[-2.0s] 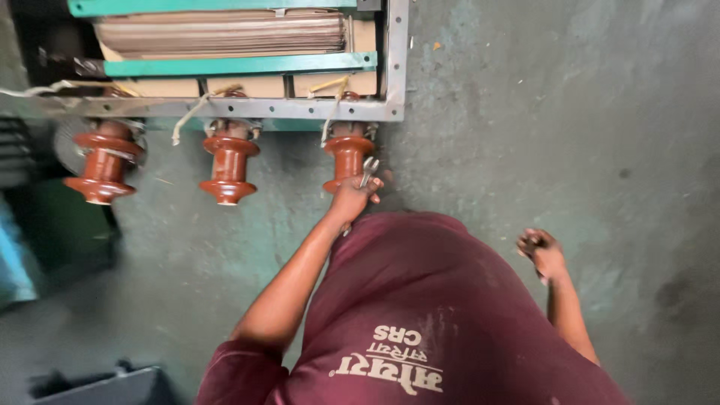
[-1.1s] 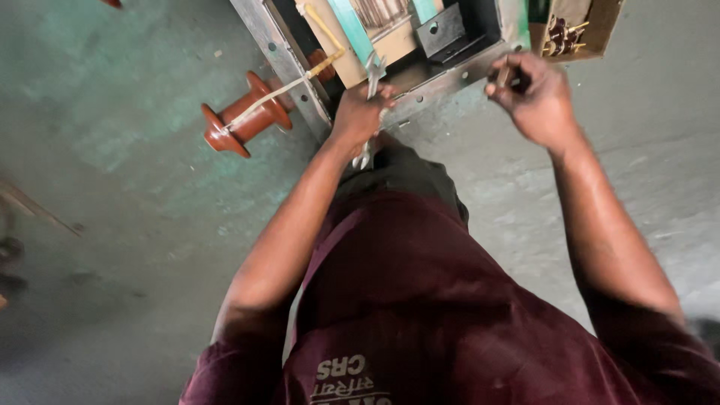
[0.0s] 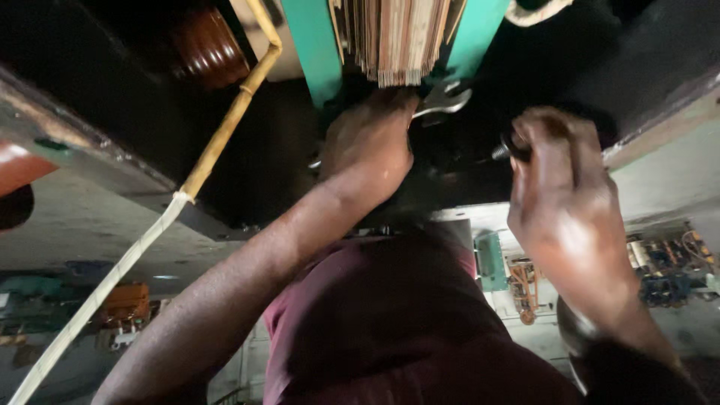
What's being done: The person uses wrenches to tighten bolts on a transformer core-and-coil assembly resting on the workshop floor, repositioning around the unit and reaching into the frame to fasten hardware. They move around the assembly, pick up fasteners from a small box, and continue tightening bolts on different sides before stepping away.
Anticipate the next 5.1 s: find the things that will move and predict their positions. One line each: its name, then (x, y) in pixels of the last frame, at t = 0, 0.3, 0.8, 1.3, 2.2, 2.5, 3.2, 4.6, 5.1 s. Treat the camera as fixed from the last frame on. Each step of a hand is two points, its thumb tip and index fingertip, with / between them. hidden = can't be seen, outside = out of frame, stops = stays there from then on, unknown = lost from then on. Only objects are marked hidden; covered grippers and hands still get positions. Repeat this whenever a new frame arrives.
silver open-ended wrenches: (391, 126) (408, 125) (424, 125) (430, 129) (426, 122) (427, 116) (426, 106) stops
small metal bolt with washer: (509, 150) (497, 148) (477, 150) (495, 162) (470, 159) (469, 153) stops
left hand: (395, 133)/(412, 105) (413, 132)/(425, 104) (428, 125)/(439, 111) (423, 149)/(440, 112) (430, 134)/(447, 97) (432, 130)/(447, 87) (441, 121)/(451, 83) (443, 109)/(452, 73) (440, 116)/(450, 77)
right hand: (521, 151)/(526, 115) (511, 153)/(518, 114) (498, 146)/(496, 122) (507, 161)/(505, 137) (469, 163)/(470, 127) (483, 159)/(473, 123) (487, 158)/(470, 126) (474, 140)/(471, 122) (467, 136)/(477, 118)

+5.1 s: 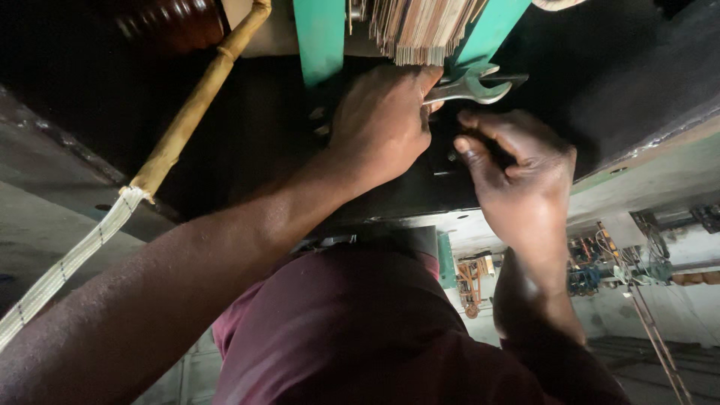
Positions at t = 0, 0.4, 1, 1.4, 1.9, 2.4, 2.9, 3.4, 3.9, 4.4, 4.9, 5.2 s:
silver open-ended wrenches: (414, 102) (413, 102) (411, 100) (410, 101) (409, 101) (410, 97) (410, 96) (409, 96) (410, 95) (410, 95) (412, 99) (375, 78)
left hand: (424, 116)/(437, 75) (420, 118)/(434, 75) (421, 116)/(436, 73) (420, 115)/(432, 77) (419, 114)/(433, 72) (428, 106)/(435, 74) (423, 111)/(433, 71) (415, 115)/(432, 69) (416, 114)/(432, 71) (419, 116)/(430, 76) (411, 113)/(424, 82) (378, 78)/(382, 62)
right hand: (457, 138)/(468, 120) (459, 142)/(474, 127) (449, 144)/(472, 132) (450, 141)/(467, 133) (456, 137)/(467, 129) (453, 136)/(466, 122) (443, 132)/(475, 127) (441, 139)/(464, 128) (443, 140)/(465, 126) (447, 137)/(472, 123) (442, 137)/(447, 118) (414, 129)/(410, 119)

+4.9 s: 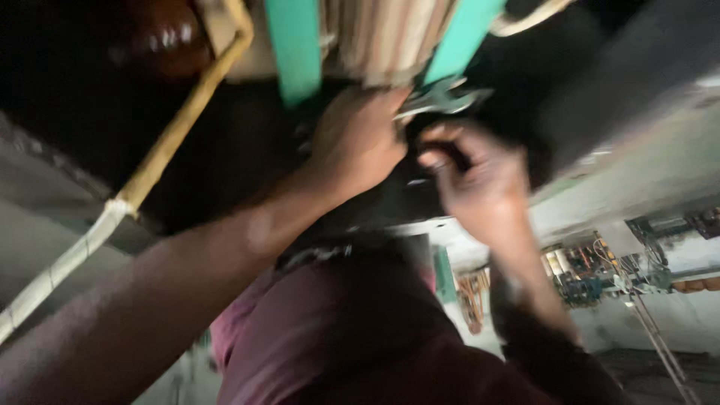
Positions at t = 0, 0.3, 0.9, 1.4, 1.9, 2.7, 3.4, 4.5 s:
silver open-ended wrenches: (394, 117) (360, 99) (364, 55) (367, 48) (364, 40) (371, 35) (367, 39) (415, 204)
small metal bolt with washer: (428, 155) hidden hidden hidden hidden hidden hidden (413, 146)
left hand: (394, 130)/(404, 101) (363, 99)/(366, 84) (359, 61)/(361, 48) (361, 55)/(365, 37) (357, 46)/(364, 22) (363, 50)/(368, 38) (366, 53)/(357, 45) (367, 173)/(375, 114)
right hand: (421, 151)/(425, 134) (396, 145)/(392, 135) (387, 105)/(407, 109) (382, 108)/(399, 109) (388, 96)/(404, 101) (387, 93)/(400, 89) (377, 100)/(403, 101) (422, 226)/(428, 205)

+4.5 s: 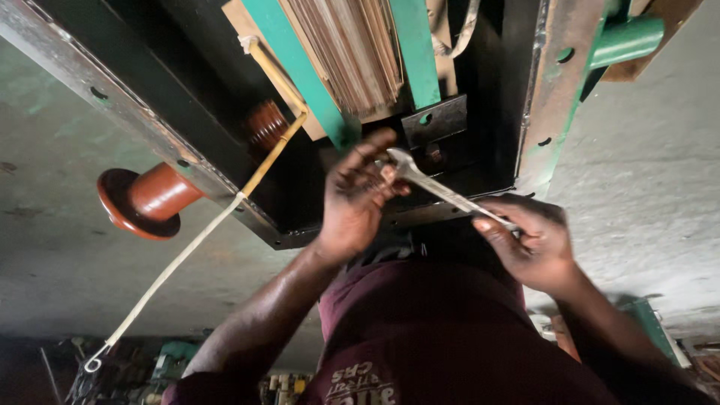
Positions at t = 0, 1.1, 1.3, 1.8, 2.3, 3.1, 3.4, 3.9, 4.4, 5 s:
silver open-ended wrenches: (456, 200) (497, 197) (489, 198) (401, 201) (502, 185) (498, 187) (415, 206) (498, 191) (412, 204) (488, 182)
left hand: (399, 178)/(402, 138) (434, 179)/(441, 145) (433, 176)/(438, 147) (419, 179)/(433, 144) (434, 177)/(437, 150) (436, 179)/(439, 150) (421, 182)/(432, 150) (440, 177)/(438, 150) (423, 180)/(432, 150) (432, 174)/(430, 147)
right hand: (476, 222)/(478, 203) (521, 215)/(551, 220) (512, 225)/(551, 224) (342, 247)/(354, 247) (530, 203)/(550, 192) (519, 201)/(535, 197) (363, 255)/(388, 260) (533, 211)/(550, 199) (354, 248)/(369, 252) (507, 205)/(527, 191)

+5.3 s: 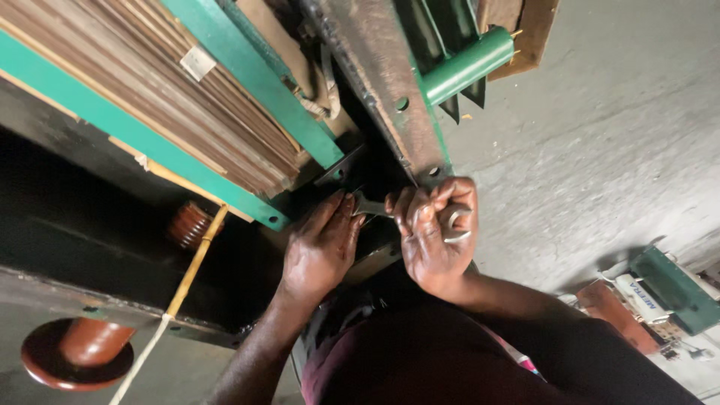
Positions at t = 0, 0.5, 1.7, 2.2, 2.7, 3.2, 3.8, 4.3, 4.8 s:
silver open-ended wrenches: (403, 211) (347, 263) (374, 237) (400, 197) (357, 241) (381, 229) (359, 248) (390, 230) (360, 250)
small metal bolt with washer: (358, 209) (357, 210) hidden hidden hidden hidden hidden hidden (342, 202)
left hand: (361, 222)/(352, 198) (355, 241)/(351, 205) (344, 197)/(341, 174) (340, 195)/(339, 178) (327, 189)/(331, 173) (343, 208)/(345, 183) (341, 216)/(341, 188) (349, 216)/(346, 196) (351, 216)/(349, 192)
right hand: (421, 218)/(435, 209) (314, 331)/(331, 313) (350, 234)/(369, 215) (390, 194)/(406, 188) (341, 238)/(351, 234) (369, 237)/(382, 229) (337, 265)/(354, 256) (401, 276)/(392, 255) (348, 297)/(352, 286)

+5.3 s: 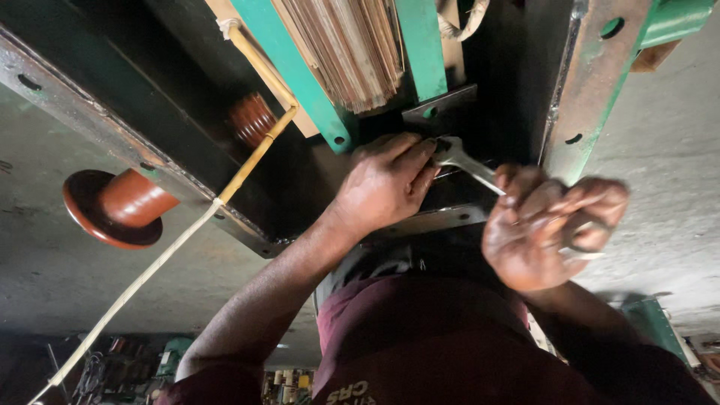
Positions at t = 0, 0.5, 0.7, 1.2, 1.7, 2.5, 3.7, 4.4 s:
silver open-ended wrenches: (509, 191) (432, 220) (434, 226) (524, 192) (496, 211) (420, 220) (529, 196) (466, 227)
small metal bolt with washer: (442, 146) (442, 154) (440, 159) (447, 151) (448, 154) (443, 161) (449, 154) (449, 157)
left hand: (434, 171)/(432, 147) (424, 187)/(437, 147) (425, 187)/(435, 151) (443, 179)/(442, 151) (436, 179)/(443, 145) (424, 188)/(441, 153) (450, 185)/(446, 158) (438, 189)/(444, 158)
right hand: (554, 237)/(561, 217) (390, 279)/(388, 263) (386, 300)/(401, 291) (571, 218)/(588, 187) (503, 232)/(529, 221) (357, 281)/(384, 262) (586, 222)/(591, 205) (452, 299)/(468, 278)

